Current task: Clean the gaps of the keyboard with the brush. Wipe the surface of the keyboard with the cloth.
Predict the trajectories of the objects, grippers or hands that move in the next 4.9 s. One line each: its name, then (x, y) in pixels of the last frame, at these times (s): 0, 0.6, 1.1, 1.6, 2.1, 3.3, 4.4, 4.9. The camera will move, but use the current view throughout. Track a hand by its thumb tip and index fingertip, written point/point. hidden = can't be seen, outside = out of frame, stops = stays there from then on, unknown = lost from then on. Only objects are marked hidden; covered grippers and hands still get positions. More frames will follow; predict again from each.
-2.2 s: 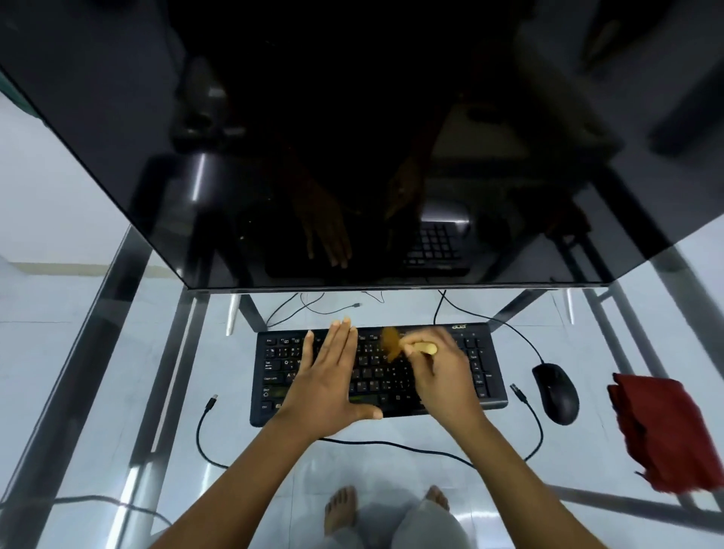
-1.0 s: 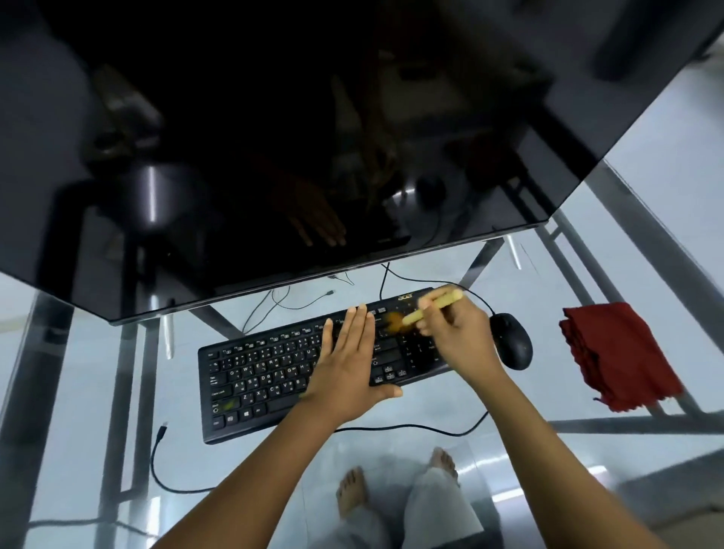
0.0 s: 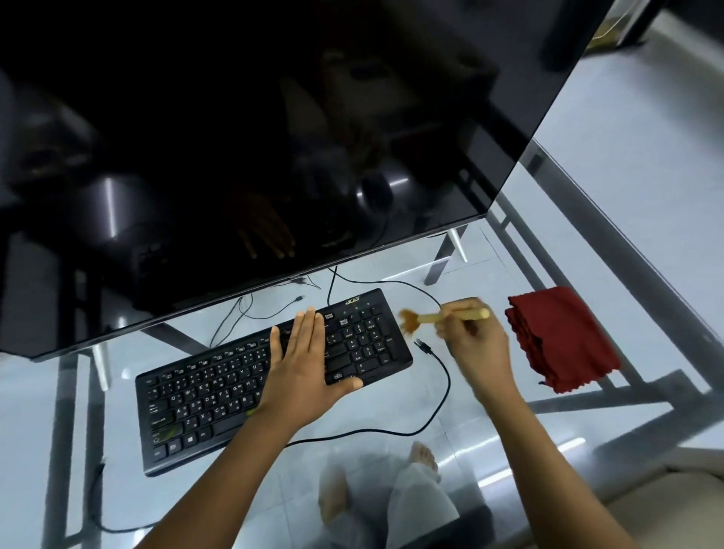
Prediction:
yellow-handled brush: (442, 317) (514, 337) (515, 344) stops
red cloth: (562, 337) (562, 337) (557, 327) (468, 270) (352, 342) (324, 337) (375, 356) (345, 344)
left hand: (364, 376)/(317, 309) (510, 324)/(482, 269) (516, 321)/(490, 275) (418, 350)/(369, 281) (335, 392)/(288, 310) (325, 403)/(288, 316) stops
right hand: (446, 314)/(442, 313) (514, 351)/(522, 347) (533, 325)/(541, 307) (471, 274)/(483, 278) (357, 367)/(341, 346) (301, 338)/(319, 340) (357, 350)/(383, 361) (336, 332)/(353, 339)

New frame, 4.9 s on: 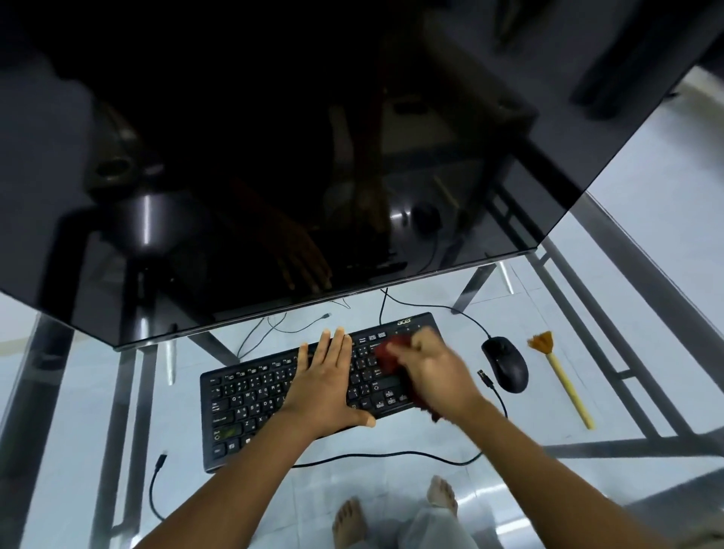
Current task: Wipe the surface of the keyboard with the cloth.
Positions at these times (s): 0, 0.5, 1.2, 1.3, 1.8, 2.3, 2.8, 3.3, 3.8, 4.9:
red cloth: (398, 362) (395, 326) (369, 360) (403, 366) (394, 371) (404, 357) (363, 346) (322, 355) (324, 353) (311, 361)
left hand: (379, 416)/(347, 329) (378, 417)/(346, 330) (372, 418)/(337, 330) (375, 418)/(340, 329) (377, 419)/(342, 330) (377, 418)/(345, 330) (318, 433)/(267, 346) (310, 440)/(267, 349) stops
right hand: (392, 349)/(407, 358) (388, 331)/(386, 329) (363, 372)/(375, 371) (389, 351)/(396, 354) (391, 364)/(406, 380) (404, 327)/(418, 345) (359, 355)/(364, 357) (314, 358)/(325, 350) (316, 343)/(322, 350) (293, 373)/(319, 377)

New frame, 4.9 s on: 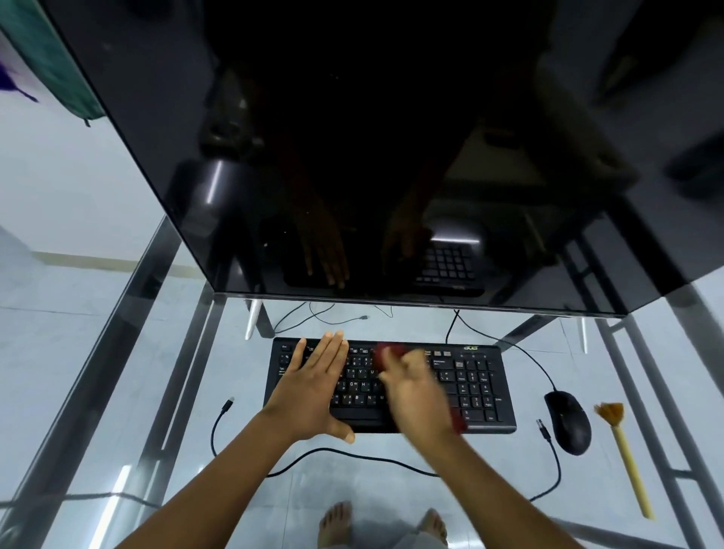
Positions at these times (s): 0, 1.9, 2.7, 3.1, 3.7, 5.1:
red cloth: (388, 359) (319, 345) (285, 359) (272, 405) (296, 417) (283, 373)
left hand: (360, 432)/(344, 333) (298, 427)/(270, 335) (299, 430)/(269, 336) (295, 438)/(271, 338) stops
right hand: (371, 365)/(389, 376) (319, 336)/(314, 339) (283, 373)/(279, 361) (263, 425)/(261, 412) (286, 432)/(318, 427) (277, 371)/(282, 371)

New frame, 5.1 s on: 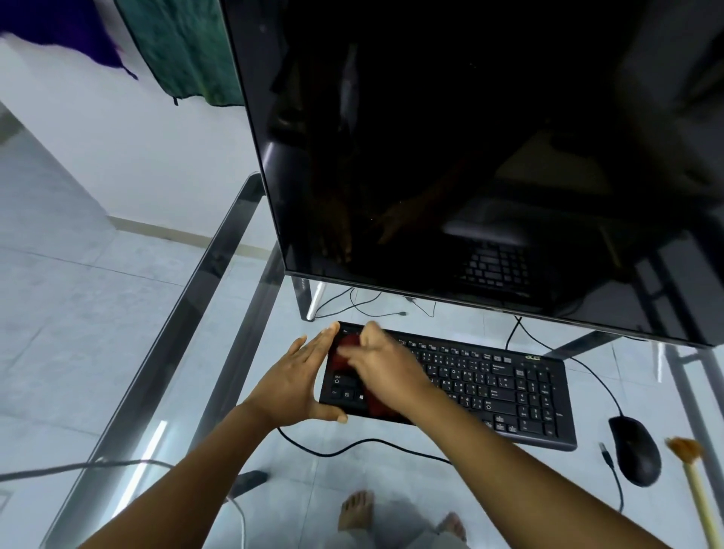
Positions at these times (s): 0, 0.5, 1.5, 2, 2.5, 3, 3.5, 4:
red cloth: (348, 357) (335, 370) (350, 352) (361, 403) (407, 342) (372, 402) (364, 337) (370, 410)
left hand: (353, 418)/(336, 323) (352, 418)/(336, 323) (355, 414)/(335, 320) (353, 426)/(337, 322) (368, 411)/(340, 319) (367, 408)/(338, 318) (368, 408)/(339, 320) (362, 415)/(338, 321)
right hand: (344, 354)/(345, 354) (319, 390)/(322, 388) (352, 364)/(340, 354) (369, 413)/(348, 404) (404, 346)/(403, 328) (337, 365)/(350, 360) (359, 332)/(356, 326) (348, 394)/(356, 391)

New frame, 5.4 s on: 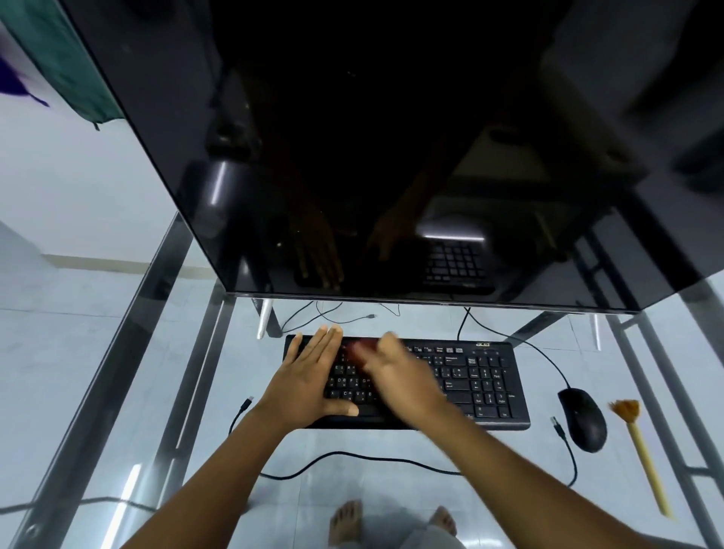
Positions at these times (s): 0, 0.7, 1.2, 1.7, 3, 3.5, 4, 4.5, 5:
red cloth: (361, 354) (413, 403) (440, 376) (416, 367) (486, 356) (478, 381) (509, 390) (458, 399) (517, 403)
left hand: (362, 410)/(339, 326) (359, 425)/(341, 330) (400, 417)/(381, 325) (411, 427)/(392, 330) (445, 426)/(437, 337) stops
right hand: (363, 359)/(353, 351) (395, 373)/(415, 385) (429, 393)/(433, 391) (406, 361)/(415, 367) (476, 363)/(468, 351) (461, 363)/(456, 350) (499, 367)/(498, 368) (459, 397)/(465, 410) (532, 383)/(518, 372)

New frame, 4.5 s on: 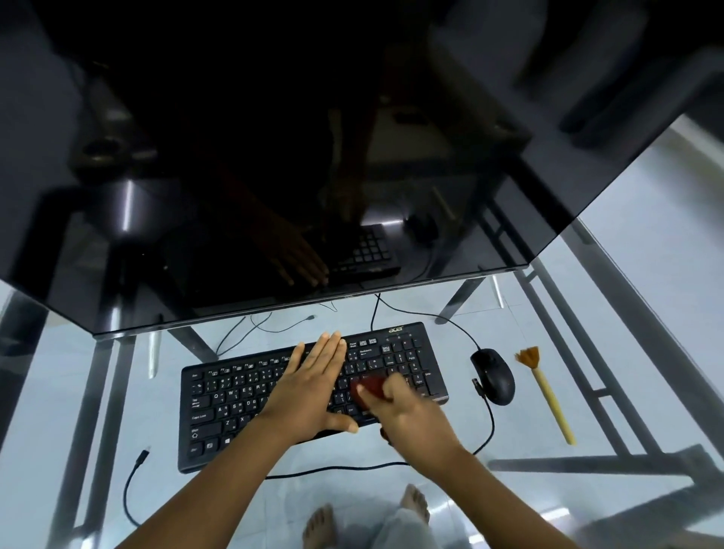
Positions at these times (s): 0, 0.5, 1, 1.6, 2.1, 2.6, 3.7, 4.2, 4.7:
red cloth: (369, 389) (432, 377) (412, 376) (400, 370) (413, 366) (341, 354) (273, 382) (250, 370) (228, 359)
left hand: (363, 423)/(342, 333) (364, 424)/(343, 333) (365, 424)/(343, 333) (363, 425)/(342, 334) (359, 412)/(313, 334) (315, 419)/(264, 356) (243, 442)/(192, 359) (230, 447)/(186, 359) (224, 462)/(180, 371)
right hand: (368, 388)/(379, 399) (441, 355)/(430, 346) (418, 353)/(414, 338) (398, 333)/(394, 320) (410, 324)/(411, 319) (336, 365)/(328, 352) (258, 392)/(263, 384) unknown

